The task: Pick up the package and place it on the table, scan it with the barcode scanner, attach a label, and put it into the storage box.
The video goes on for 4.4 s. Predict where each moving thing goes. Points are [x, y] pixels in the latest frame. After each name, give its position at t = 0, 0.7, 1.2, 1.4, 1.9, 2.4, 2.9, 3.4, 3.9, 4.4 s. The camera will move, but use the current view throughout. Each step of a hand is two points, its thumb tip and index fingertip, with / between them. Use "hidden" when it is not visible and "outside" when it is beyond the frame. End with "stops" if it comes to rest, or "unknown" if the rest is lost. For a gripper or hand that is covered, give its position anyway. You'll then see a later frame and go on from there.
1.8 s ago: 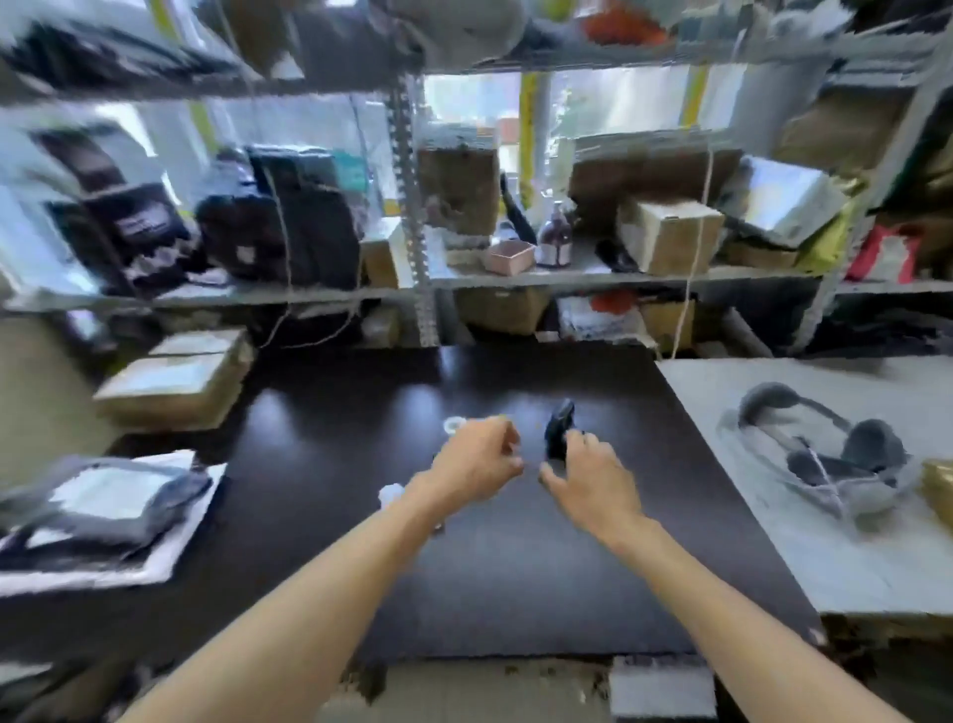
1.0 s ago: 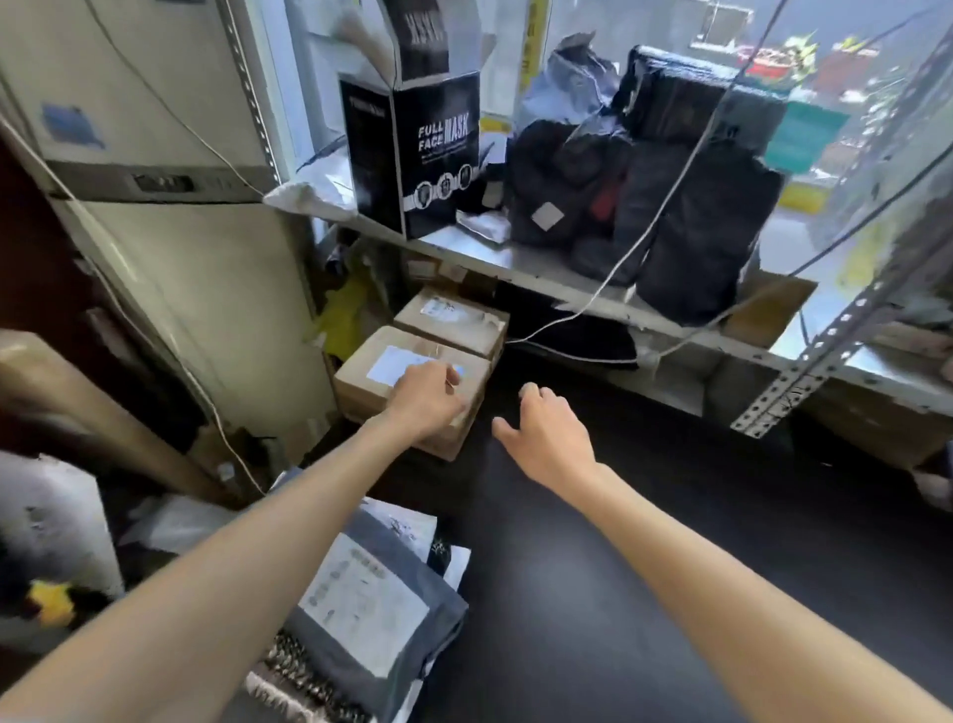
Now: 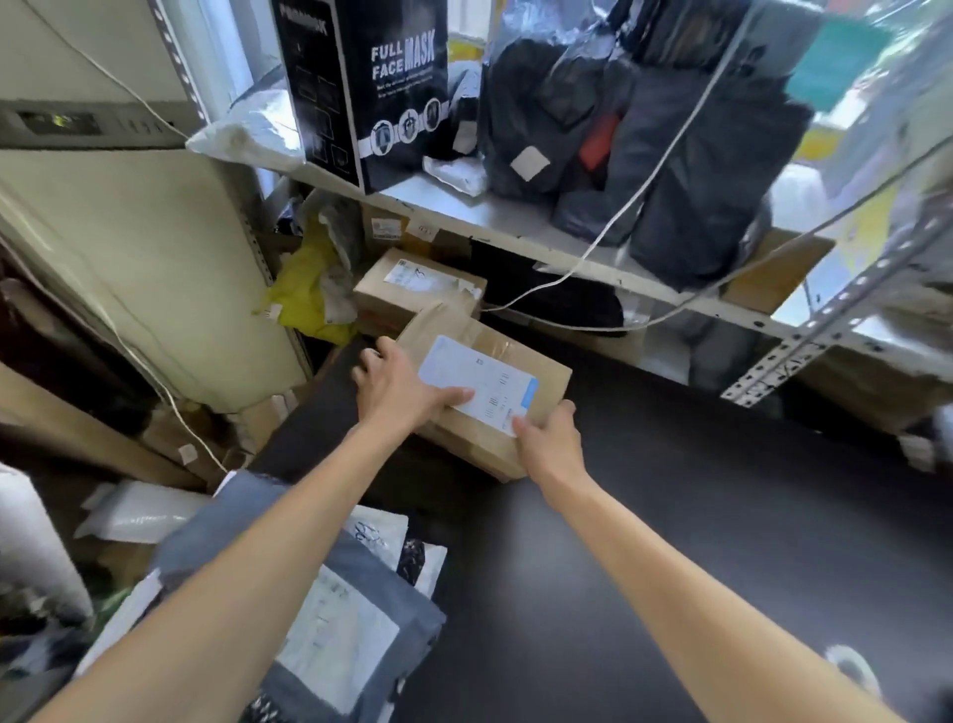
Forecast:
cardboard box with blue-and-white shipping label: [479, 391] outside outside outside outside outside outside outside outside outside
left hand: [470, 389]/[379, 343] outside/[940, 673] outside outside outside outside outside outside outside outside
right hand: [522, 415]/[549, 407] outside outside outside outside outside outside outside outside outside

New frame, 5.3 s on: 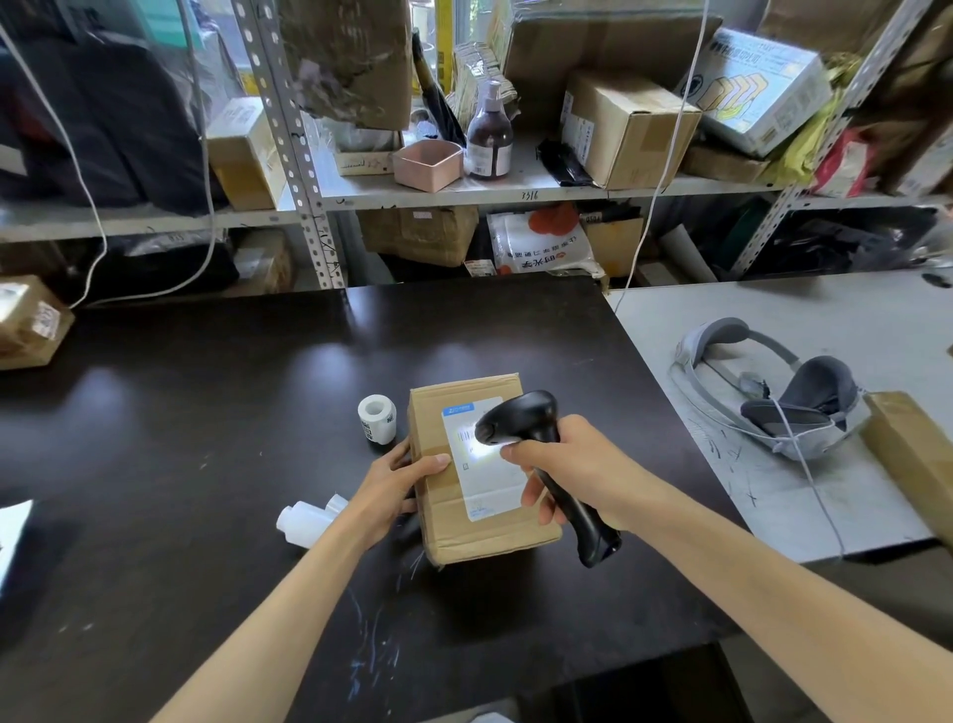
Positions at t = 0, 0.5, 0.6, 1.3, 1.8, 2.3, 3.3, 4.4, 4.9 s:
black barcode scanner: [552, 467] [552, 436] [553, 427] [558, 409] [555, 412] [554, 379] stops
white label roll: [378, 419] [378, 419] [378, 419] [383, 420] [385, 400] [426, 361] [463, 371] [451, 376] [372, 419]
left hand: [445, 460]/[438, 436] [450, 448]/[453, 441] [447, 449]/[452, 448] [399, 394]/[368, 388] [381, 394]/[378, 381] [429, 360]/[430, 340] [471, 357]/[458, 338] [474, 394]/[460, 354] [389, 423]/[374, 405]
right hand: [505, 450]/[521, 464] [519, 431]/[521, 438] [522, 424]/[525, 433] [539, 414]/[566, 402] [539, 410]/[577, 392] [441, 344]/[432, 325] [464, 377]/[464, 343] [493, 336]/[489, 352] [509, 325]/[507, 342]

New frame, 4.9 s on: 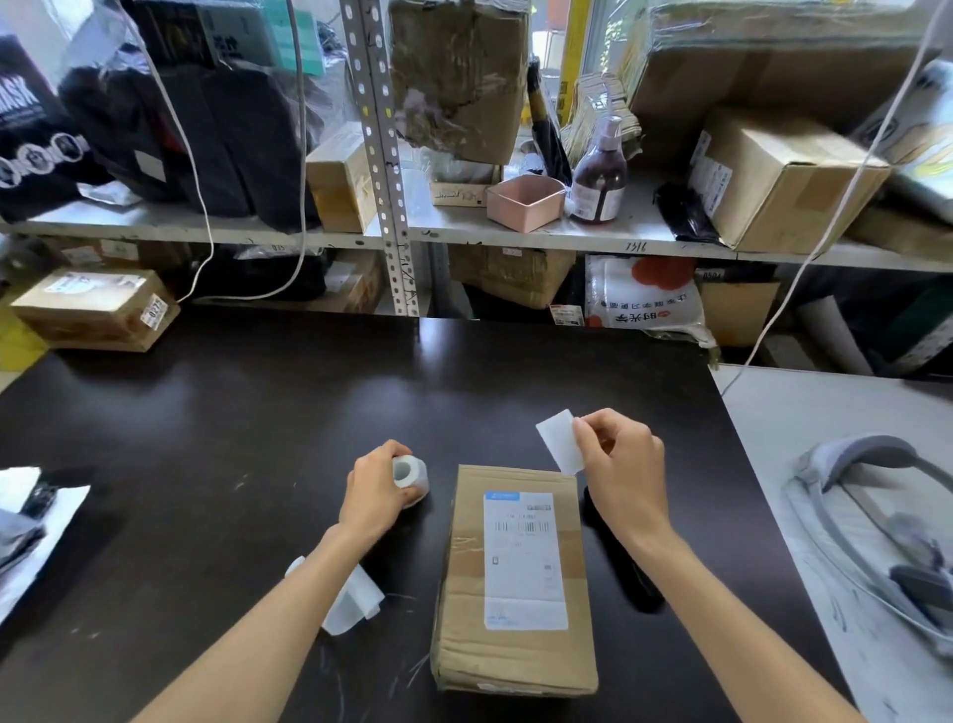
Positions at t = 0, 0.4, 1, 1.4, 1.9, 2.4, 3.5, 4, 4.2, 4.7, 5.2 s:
cardboard box with blue-and-white shipping label: [515, 578] [515, 578] [515, 578] [515, 578] [515, 578] [515, 578] [481, 641] outside outside outside outside
small white sticker with black Chinese characters: [560, 441] [539, 438] [543, 446] [546, 451] [527, 525] [524, 547] [549, 599] outside outside outside outside
left hand: [422, 489]/[411, 463] [499, 417]/[490, 449] [522, 446]/[531, 467] [526, 437]/[531, 458] [509, 518]/[494, 537] [510, 556]/[460, 508] [451, 627]/[438, 552] outside unknown
right hand: [577, 415]/[570, 435] [555, 413]/[557, 434] [540, 468]/[541, 466] [562, 452]/[575, 441] [542, 529]/[562, 508] [532, 560]/[592, 519] [488, 664]/[518, 666] unknown

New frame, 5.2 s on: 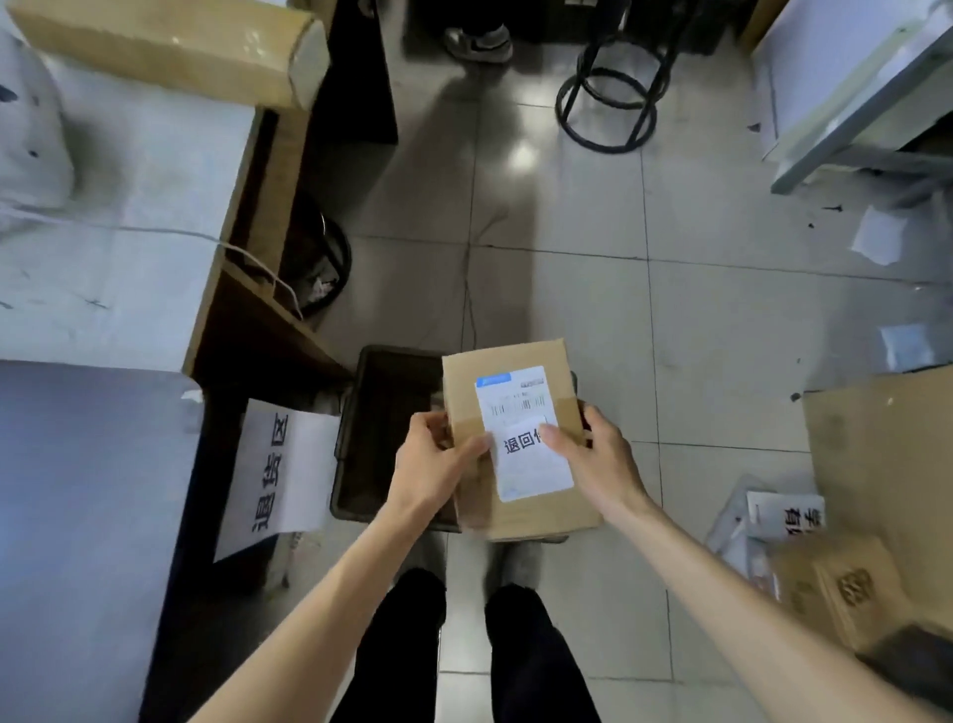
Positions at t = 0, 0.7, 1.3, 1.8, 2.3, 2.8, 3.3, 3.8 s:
cardboard box with blue-and-white shipping label: [517, 440] [502, 420] [489, 428] [488, 427] [472, 441] [409, 427] [409, 427] hidden
small white sticker with black Chinese characters: [523, 440] [504, 424] [488, 434] [485, 430] [459, 449] [386, 430] [386, 430] hidden
left hand: [488, 435]/[451, 419] [488, 409]/[463, 392] [473, 422]/[451, 405] [467, 426]/[439, 392] [447, 413]/[430, 377] [392, 325]/[355, 267] outside unknown
right hand: [543, 426]/[549, 410] [518, 409]/[527, 398] [501, 416]/[527, 398] [496, 414]/[526, 398] [479, 424]/[518, 393] [444, 276]/[489, 244] outside unknown

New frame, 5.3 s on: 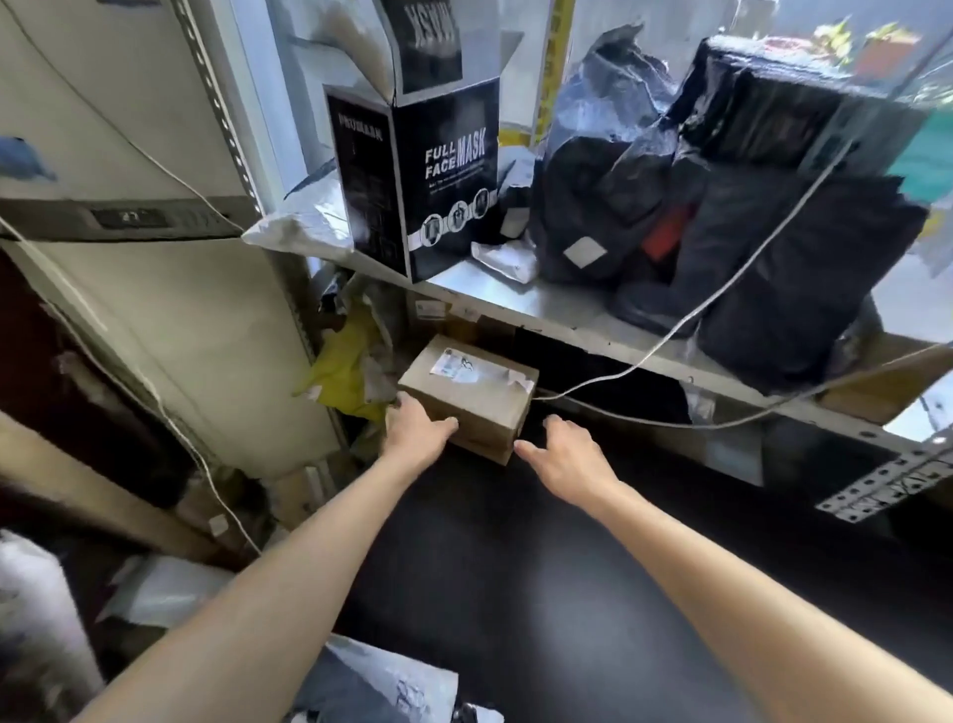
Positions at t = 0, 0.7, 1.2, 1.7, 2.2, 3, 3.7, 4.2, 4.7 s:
cardboard box with torn label marked 53: [469, 394] [484, 410] [726, 550] outside outside outside outside outside outside
left hand: [454, 415]/[403, 397] [458, 402]/[429, 392] [724, 539]/[629, 471] outside outside outside outside outside outside
right hand: [518, 438]/[543, 428] [517, 402]/[543, 387] [766, 618]/[831, 635] outside outside outside outside outside unknown

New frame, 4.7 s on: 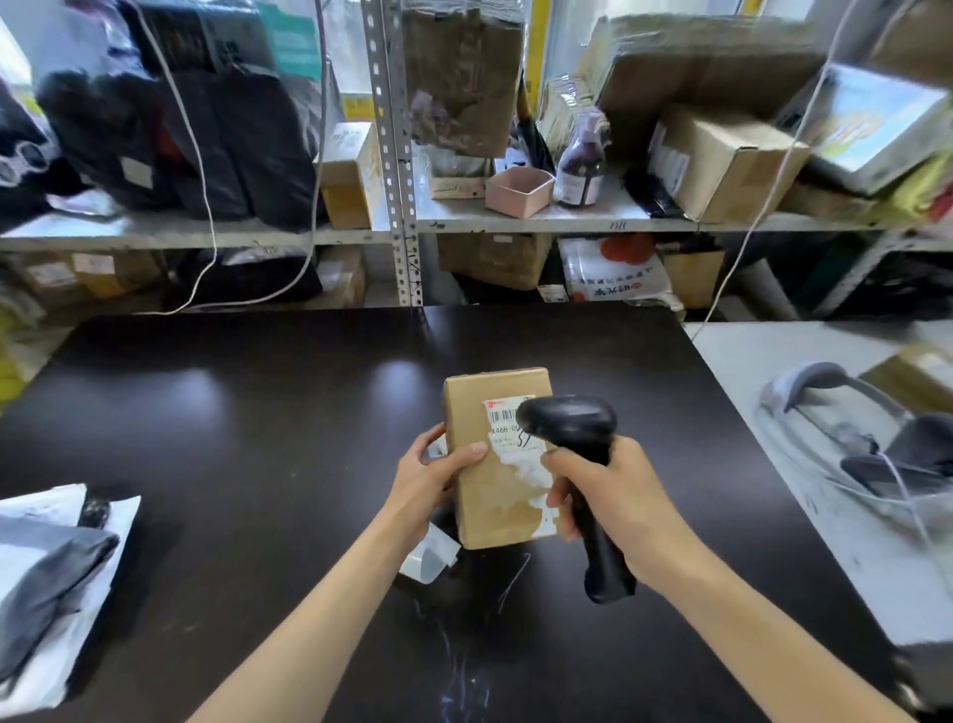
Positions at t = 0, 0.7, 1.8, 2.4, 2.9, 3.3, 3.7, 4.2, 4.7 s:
cardboard box with torn label marked 53: [503, 458] [501, 460] [504, 459] [526, 480] [526, 505] stops
black barcode scanner: [585, 480] [585, 487] [579, 487] [592, 480] [606, 450] [596, 435] [604, 450] stops
white label roll: [438, 444] [438, 444] [438, 444] [438, 444] [438, 444] [453, 443] [449, 449] [445, 393] [447, 396]
left hand: [485, 449]/[456, 424] [485, 452]/[454, 426] [485, 447]/[458, 425] [509, 463]/[476, 441] [502, 481]/[495, 482] [451, 424]/[448, 406] [455, 458]/[461, 427] [447, 413]/[432, 375] [462, 415]/[444, 373]
right hand: [548, 462]/[552, 482] [541, 464]/[542, 474] [528, 455]/[530, 468] [545, 455]/[546, 461] [570, 435]/[571, 440] [573, 425]/[583, 436] [582, 446]/[623, 442] [511, 390]/[529, 373] [453, 415]/[459, 374]

